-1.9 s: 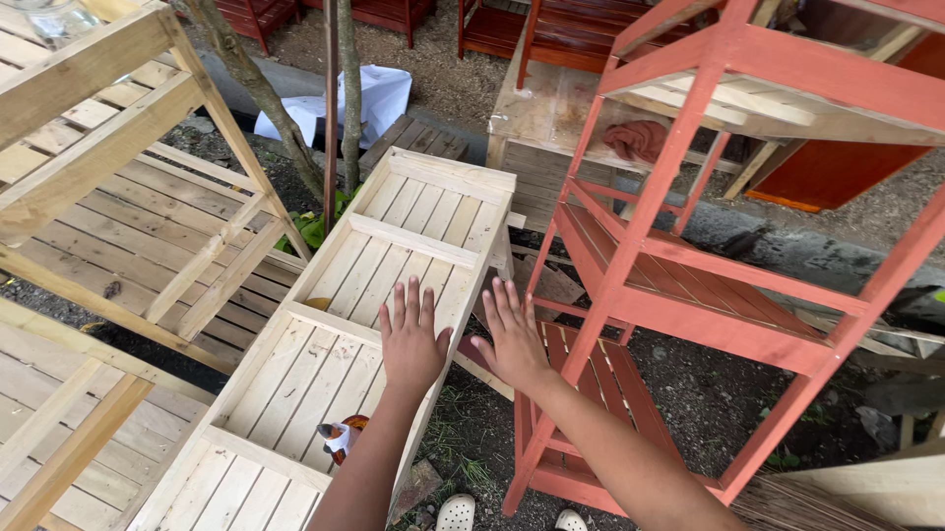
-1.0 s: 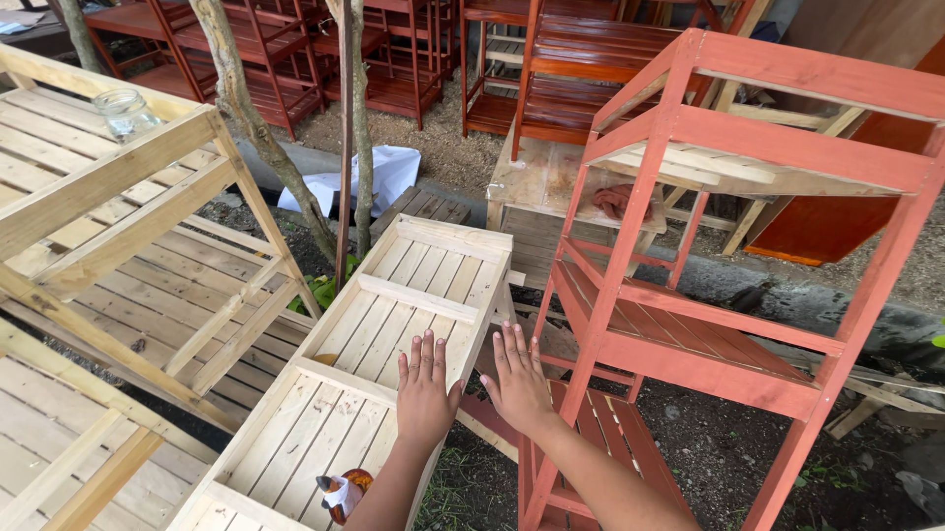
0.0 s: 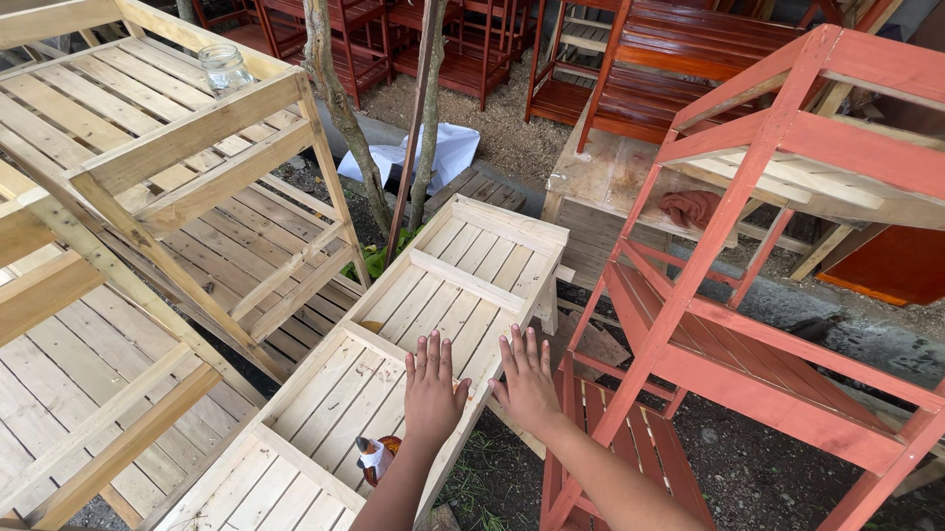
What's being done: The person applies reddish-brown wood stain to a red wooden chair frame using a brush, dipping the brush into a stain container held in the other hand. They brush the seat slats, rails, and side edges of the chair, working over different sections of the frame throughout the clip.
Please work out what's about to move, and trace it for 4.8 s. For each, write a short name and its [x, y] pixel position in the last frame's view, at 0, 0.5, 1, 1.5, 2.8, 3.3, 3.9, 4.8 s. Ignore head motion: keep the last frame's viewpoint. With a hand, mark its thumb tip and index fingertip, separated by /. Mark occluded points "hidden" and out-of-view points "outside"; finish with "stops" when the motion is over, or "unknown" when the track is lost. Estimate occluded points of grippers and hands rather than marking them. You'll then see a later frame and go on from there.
paintbrush with orange and black handle wrapped in white cloth: [375, 454] [375, 454] [375, 454] [375, 454] [438, 416] [602, 415] [842, 479] [935, 529]
cut plastic container of reddish-brown stain: [387, 456] [387, 456] [387, 456] [387, 456] [460, 414] [615, 432] [821, 503] outside
left hand: [468, 379]/[444, 339] [448, 394]/[420, 356] [396, 429]/[357, 404] [382, 459]/[339, 453] [445, 443]/[447, 404] [597, 451]/[603, 409] [836, 514]/[814, 473] [886, 527]/[914, 515]
right hand: [491, 380]/[505, 336] [469, 395]/[479, 350] [430, 432]/[433, 385] [417, 488]/[427, 432] [449, 460]/[469, 388] [576, 467]/[615, 403] [750, 522]/[816, 438] outside/[901, 466]

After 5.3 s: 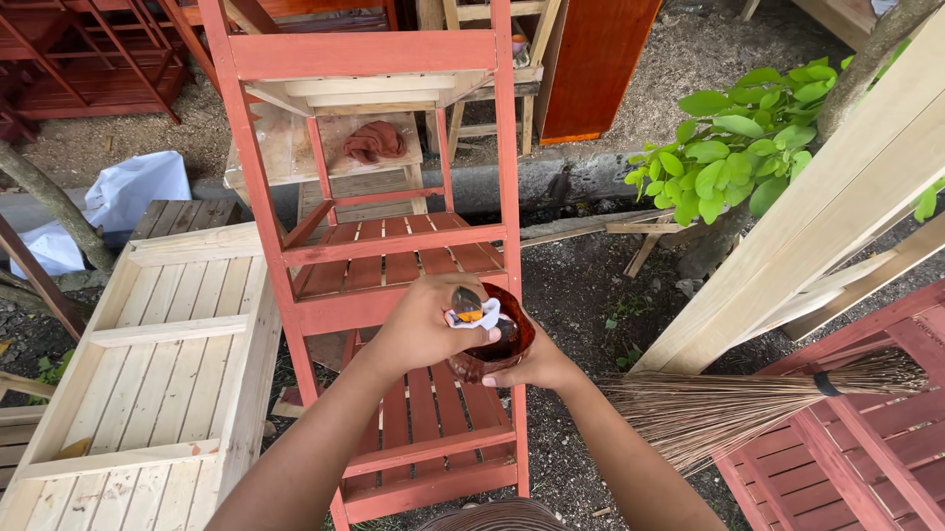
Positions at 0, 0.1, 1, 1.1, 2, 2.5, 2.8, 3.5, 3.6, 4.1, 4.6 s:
paintbrush with orange and black handle wrapped in white cloth: [477, 314] [476, 311] [474, 347] [470, 334] [430, 269] [363, 239] [256, 179] [183, 71] [182, 49] outside [217, 45]
cut plastic container of reddish-brown stain: [495, 338] [498, 338] [496, 329] [489, 330] [474, 304] [420, 297] [359, 222] [304, 154] [304, 151] [324, 173] [316, 201]
left hand: [491, 340]/[480, 318] [492, 334]/[480, 309] [465, 364]/[477, 338] [462, 343]/[476, 323] [453, 273]/[443, 268] [379, 263]/[366, 246] [286, 192]/[271, 175] [181, 107]/[181, 65] [190, 78]/[179, 37] outside [221, 63]/[226, 39]
right hand: [491, 381]/[484, 304] [494, 382]/[485, 308] [494, 378]/[485, 305] [489, 378]/[480, 299] [459, 349]/[479, 273] [416, 342]/[417, 274] [354, 260]/[369, 201] [288, 184]/[322, 137] [287, 180]/[322, 127] [305, 204]/[350, 150] [299, 235]/[336, 177]

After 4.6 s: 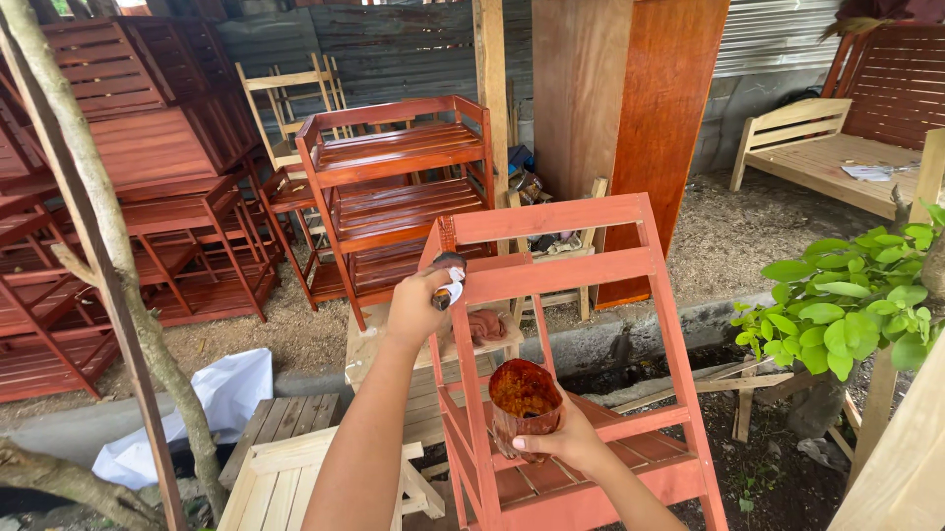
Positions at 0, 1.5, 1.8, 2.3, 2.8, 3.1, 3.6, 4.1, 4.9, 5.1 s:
paintbrush with orange and black handle wrapped in white cloth: [449, 283] [489, 518] outside outside outside outside outside outside outside outside
cut plastic container of reddish-brown stain: [524, 403] outside outside outside outside outside outside outside outside outside
left hand: [445, 295]/[453, 278] outside/[493, 528] outside outside outside outside outside outside outside outside
right hand: [517, 439]/[525, 376] outside outside outside outside outside outside outside outside outside

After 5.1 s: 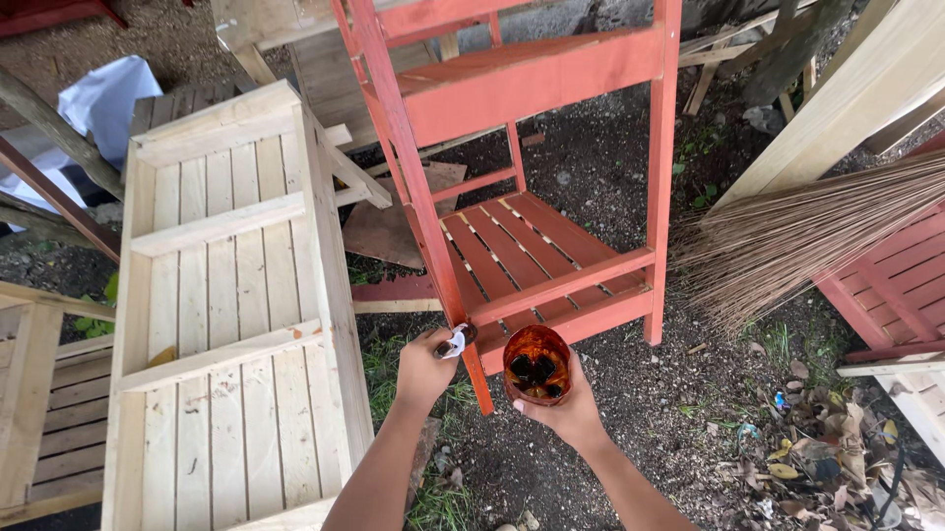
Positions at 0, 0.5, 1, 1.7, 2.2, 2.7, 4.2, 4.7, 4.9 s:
paintbrush with orange and black handle wrapped in white cloth: [455, 342] [439, 278] [394, 173] [351, 27] outside outside outside outside outside
cut plastic container of reddish-brown stain: [537, 366] [535, 320] [495, 213] [473, 85] outside outside outside outside outside
left hand: [453, 346]/[452, 337] [436, 281]/[432, 269] [399, 177]/[393, 160] [350, 37]/[339, 19] outside outside outside outside outside
right hand: [516, 403]/[543, 345] [512, 360]/[540, 296] [487, 259]/[494, 188] [467, 138]/[478, 62] [441, 15]/outside outside [669, 12]/outside outside outside

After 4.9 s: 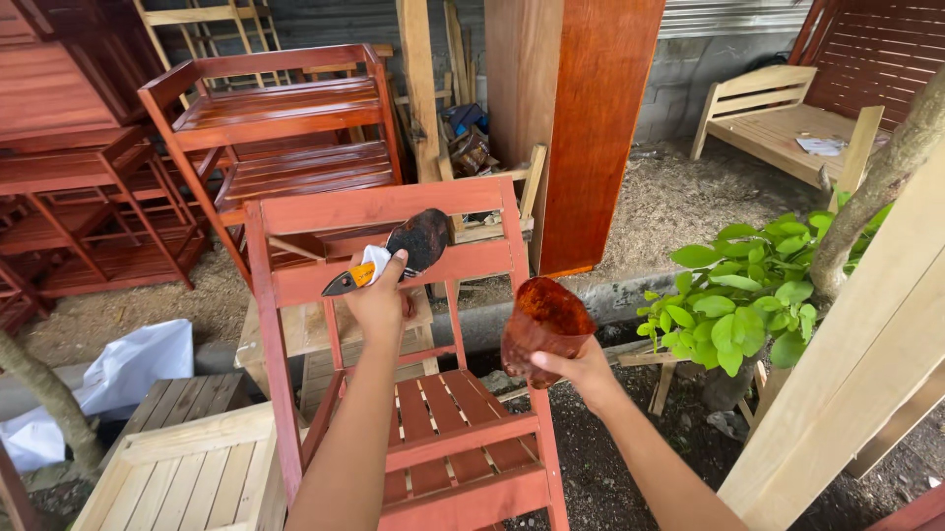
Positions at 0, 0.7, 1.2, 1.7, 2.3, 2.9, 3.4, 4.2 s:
paintbrush with orange and black handle wrapped in white cloth: [384, 258] [386, 257] [413, 224] [279, 228] [446, 212] [253, 224] [268, 248] [436, 208]
cut plastic container of reddish-brown stain: [545, 329] [510, 342] [531, 313] [517, 302] [527, 296] [486, 298] [496, 292] [535, 291]
left hand: [399, 254]/[385, 252] [404, 253]/[390, 244] [429, 217]/[417, 225] [293, 222]/[275, 224] [454, 227]/[447, 206] [262, 225]/[247, 216] [282, 249]/[267, 246] [449, 220]/[444, 203]
right hand: [535, 358]/[537, 321] [501, 385]/[509, 303] [522, 355]/[534, 287] [508, 340]/[521, 280] [516, 334]/[532, 279] [479, 338]/[489, 277] [487, 331]/[497, 275] [522, 327]/[540, 274]

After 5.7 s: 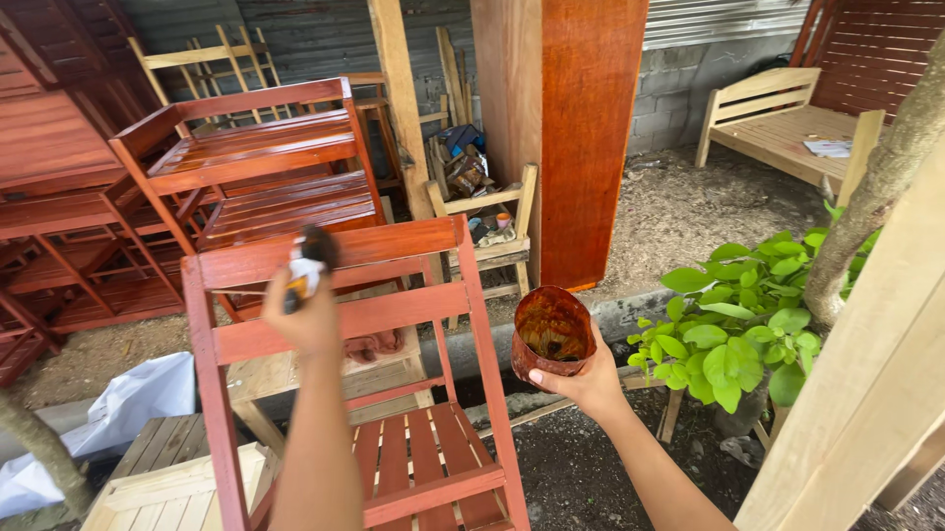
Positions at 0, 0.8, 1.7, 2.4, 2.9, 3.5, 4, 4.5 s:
paintbrush with orange and black handle wrapped in white cloth: [306, 270] [408, 264] [342, 256] [154, 274] [187, 382] [168, 515] [290, 312] [279, 318]
cut plastic container of reddish-brown stain: [552, 335] [535, 341] [462, 333] [432, 354] [388, 405] [382, 427] [442, 383] [437, 367]
left hand: [319, 269]/[301, 267] [417, 274]/[406, 263] [349, 257]/[332, 247] [163, 277]/[149, 257] [186, 401]/[184, 383] [185, 523]/[169, 500] [278, 316]/[277, 307] [276, 338]/[279, 313]
right hand: [535, 374]/[560, 312] [519, 381]/[542, 320] [450, 375]/[465, 313] [419, 401]/[435, 335] [376, 461]/[390, 379] [373, 484]/[384, 395] [431, 434]/[445, 358] [431, 414]/[444, 336]

